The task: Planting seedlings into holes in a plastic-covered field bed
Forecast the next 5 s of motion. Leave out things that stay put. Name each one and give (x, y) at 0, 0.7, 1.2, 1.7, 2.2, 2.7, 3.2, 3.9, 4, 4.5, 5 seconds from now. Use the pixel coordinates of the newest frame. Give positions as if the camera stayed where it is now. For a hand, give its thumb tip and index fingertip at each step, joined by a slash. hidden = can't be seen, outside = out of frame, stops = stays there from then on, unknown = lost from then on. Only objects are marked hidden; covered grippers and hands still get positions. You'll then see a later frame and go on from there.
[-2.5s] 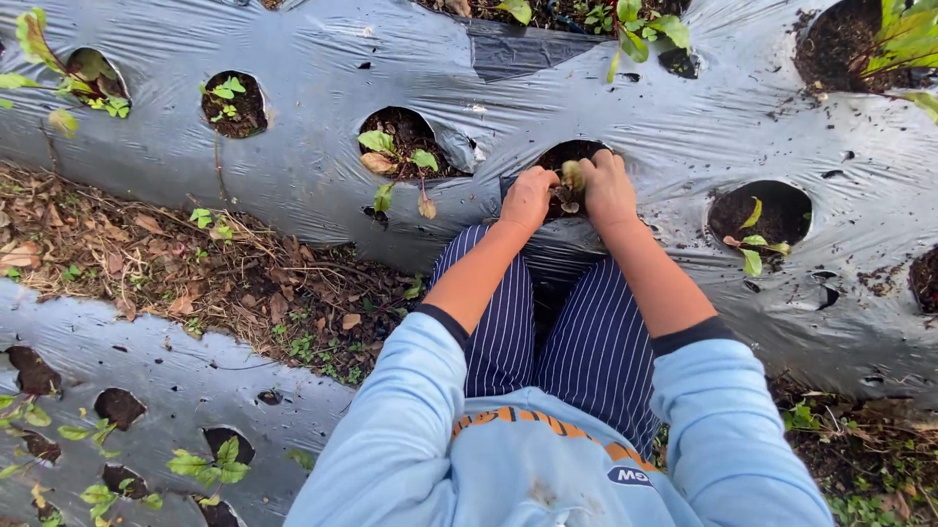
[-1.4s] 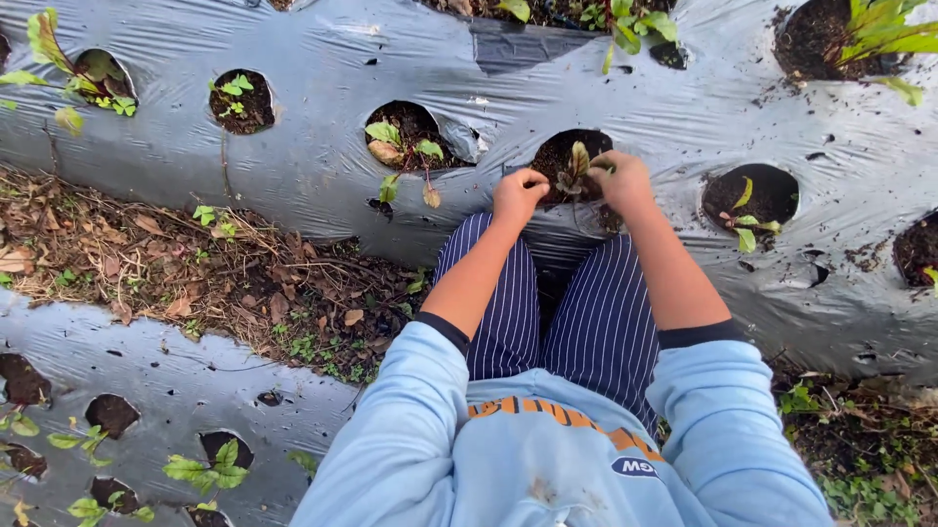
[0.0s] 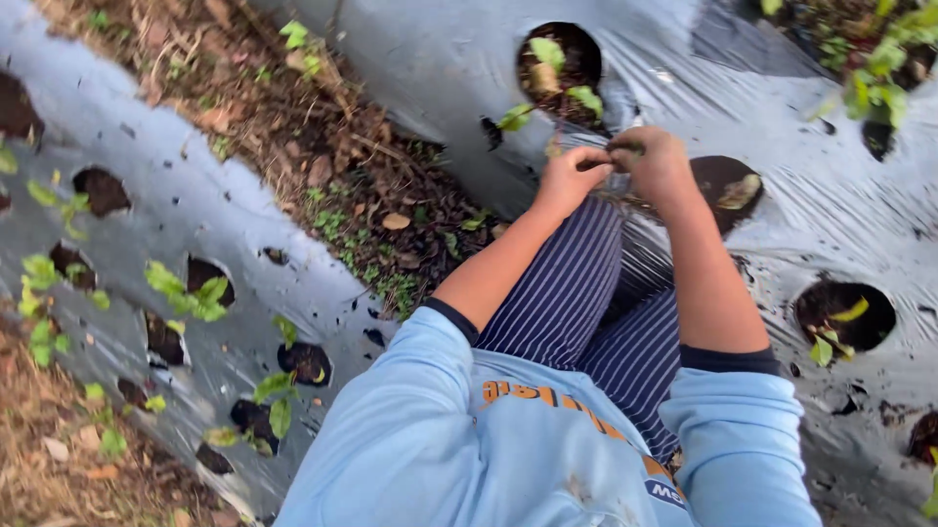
left hand: (607, 164)/(606, 153) (426, 240)/(407, 225) (657, 193)/(672, 165) (673, 168)/(679, 155) (681, 161)/(706, 138) (659, 198)/(691, 172) (658, 208)/(670, 177) (654, 206)/(695, 169) (651, 207)/(693, 182) (659, 203)/(678, 198) (667, 199)/(682, 195)
right hand: (615, 154)/(611, 142) (463, 170)/(460, 143) (710, 209)/(738, 174) (686, 176)/(684, 186) (687, 162)/(684, 177) (700, 217)/(727, 187) (676, 226)/(701, 214) (694, 191)/(688, 180) (708, 201)/(703, 191) (713, 208)/(720, 215) (914, 102)/outside

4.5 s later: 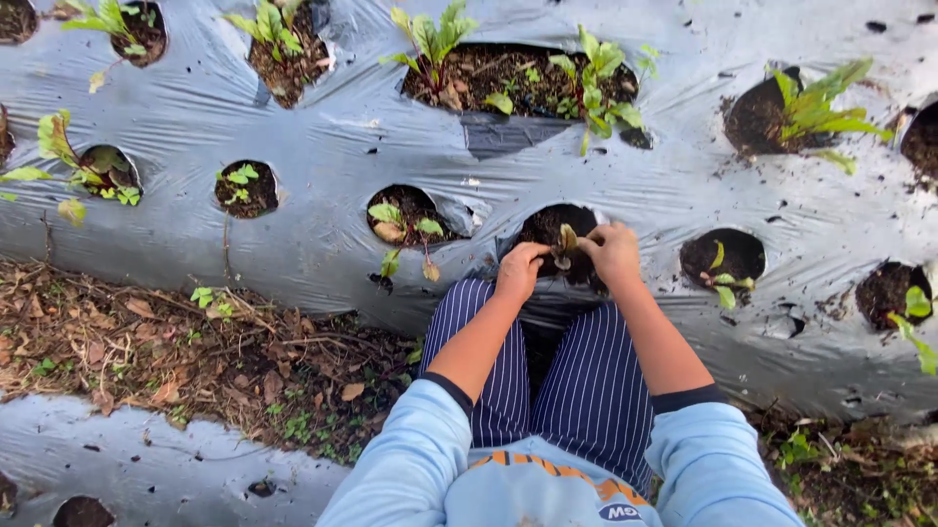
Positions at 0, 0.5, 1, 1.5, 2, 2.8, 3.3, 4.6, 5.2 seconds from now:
bunch of small green weeds: (646, 60) (646, 60) (637, 72) (638, 87) (627, 88) (645, 85) (648, 85) hidden hidden
left hand: (540, 256)/(550, 245) (541, 252)/(548, 243) (541, 247)/(548, 239) (537, 215)/(553, 199) (551, 114)/(543, 98) (515, 84)/(516, 82) (532, 66)/(526, 73) (544, 108)/(545, 108) (584, 61)/(582, 67)
right hand: (579, 237)/(587, 239) (648, 103)/(662, 89) (629, 91)/(640, 91) (645, 106)/(639, 94) (594, 120)/(600, 114) (640, 96)/(650, 79) (637, 104)/(641, 85) (622, 85)/(632, 65) (603, 75)/(596, 69)

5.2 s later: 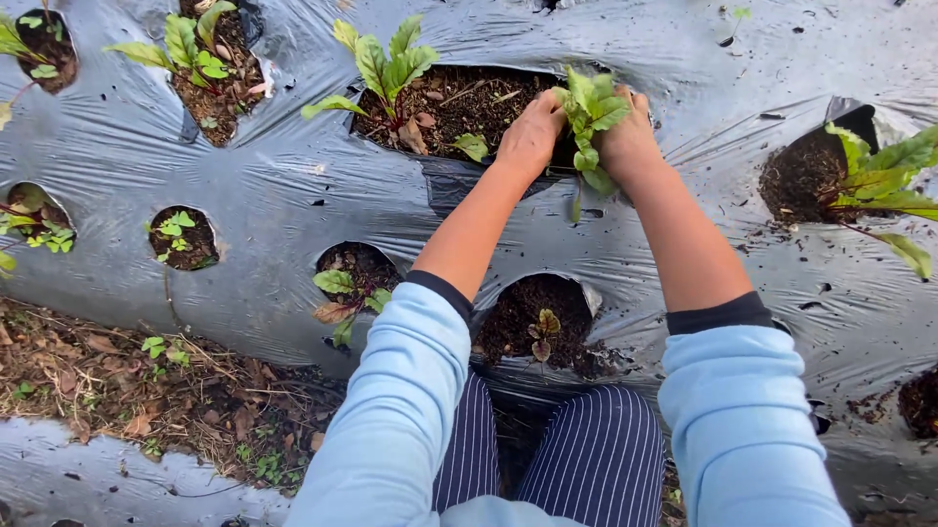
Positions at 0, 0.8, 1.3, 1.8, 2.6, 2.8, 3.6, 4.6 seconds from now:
bunch of small green weeds: hidden (582, 188) (607, 163) (614, 170) (487, 124) (470, 120) (480, 100) (275, 346)
left hand: (566, 111)/(566, 114) (553, 156)/(556, 148) (516, 134)/(516, 125) (497, 133)/(499, 137) (455, 113)/(456, 113) (450, 120)/(451, 119) (459, 130)/(467, 125) (283, 368)/(271, 362)
right hand: (593, 120)/(587, 108) (592, 160)/(592, 146) (629, 114)/(639, 102) (620, 124)/(620, 115) (509, 142)/(513, 120) (490, 132)/(491, 118) (486, 127)/(491, 112) (304, 350)/(301, 345)

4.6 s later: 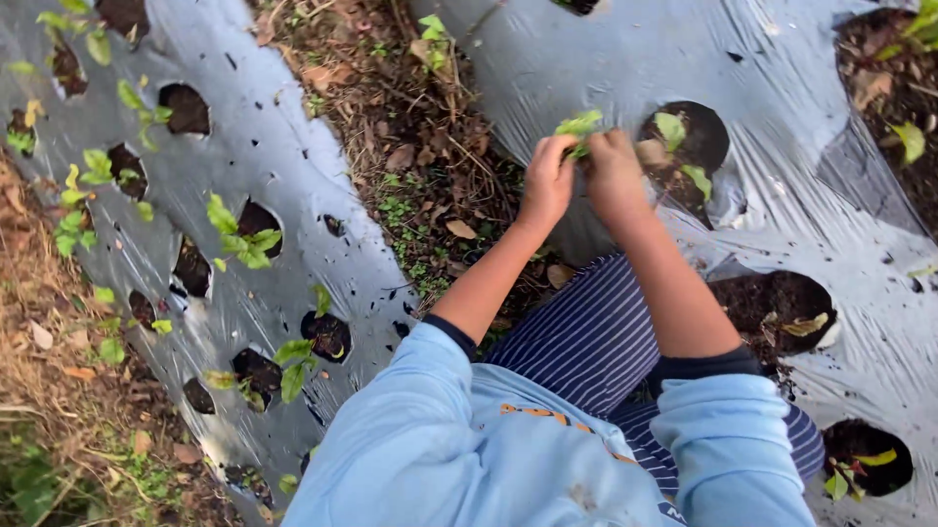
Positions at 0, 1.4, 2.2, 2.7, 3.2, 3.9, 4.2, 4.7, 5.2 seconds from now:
left hand: (570, 153)/(578, 140) outside outside outside (909, 199)/outside (843, 96)/(861, 49) (870, 89)/(884, 30) (912, 57)/(874, 51) (887, 54)/(898, 15)
right hand: (580, 155)/(588, 149) outside outside outside (903, 217)/outside (913, 139)/outside (931, 92)/outside (933, 40)/(930, 49) (843, 65)/(851, 38)

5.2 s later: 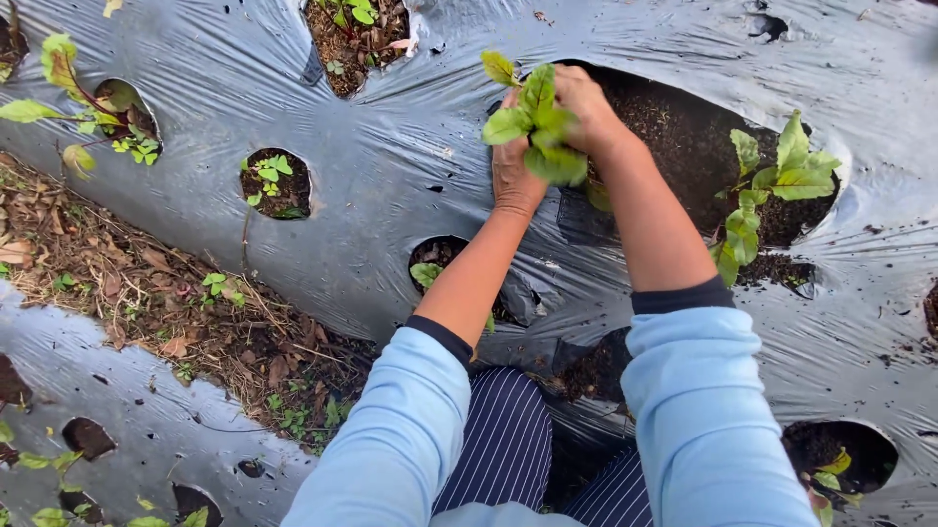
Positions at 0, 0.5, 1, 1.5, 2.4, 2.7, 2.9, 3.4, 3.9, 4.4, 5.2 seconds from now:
left hand: (547, 117)/(529, 84) (529, 129)/(521, 92) (520, 150)/(521, 141) (435, 220)/(430, 209) (600, 375)/(607, 347) (598, 370)/(611, 326) (603, 357)/(613, 315) (629, 379)/(644, 333) (623, 394)/(619, 358) (624, 395)/(618, 358) (750, 453)/(770, 439)
right hand: (534, 128)/(524, 103) (533, 155)/(539, 119) (581, 137)/(579, 112) (614, 201)/(602, 184) (650, 305)/(667, 306) (631, 301)/(643, 299) (611, 309)/(628, 305) (660, 347)/(664, 320) (667, 382)/(686, 350) (646, 400)/(660, 365) (794, 463)/(802, 457)

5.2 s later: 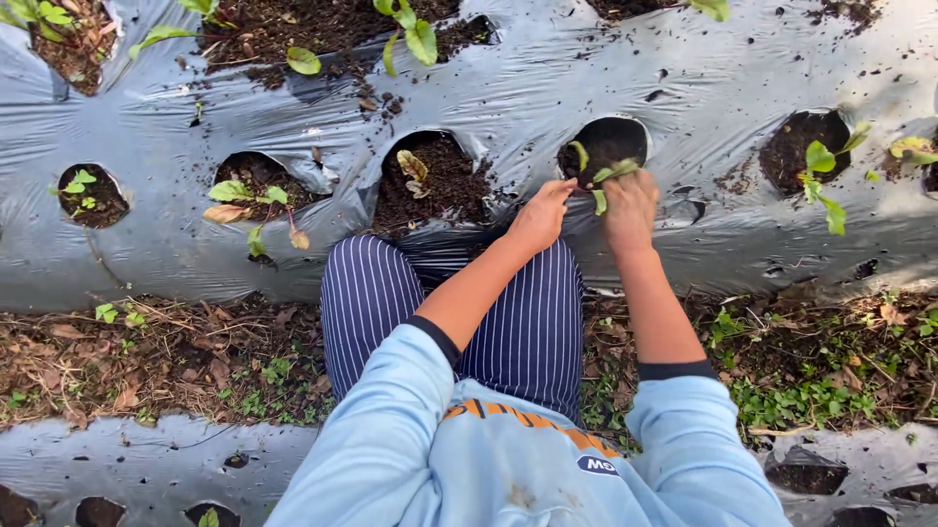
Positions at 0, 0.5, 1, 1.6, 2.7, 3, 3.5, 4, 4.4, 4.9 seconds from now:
left hand: (567, 202)/(576, 182) (562, 179)/(573, 153) (552, 198)/(577, 184) (560, 176)/(566, 155) (293, 268)/(268, 250) (254, 288)/(231, 273) (188, 296)/(181, 280) (224, 212)/(218, 191) (248, 187)/(250, 164) (282, 171)/(252, 143)
right hand: (598, 187)/(602, 179) (604, 176)/(616, 151) (586, 140)/(582, 146) (607, 192)/(598, 164) (552, 238)/(541, 226) (426, 237)/(415, 219) (349, 238)/(325, 206) (285, 189)/(284, 167) (296, 158)/(328, 144) (280, 165)/(314, 162)

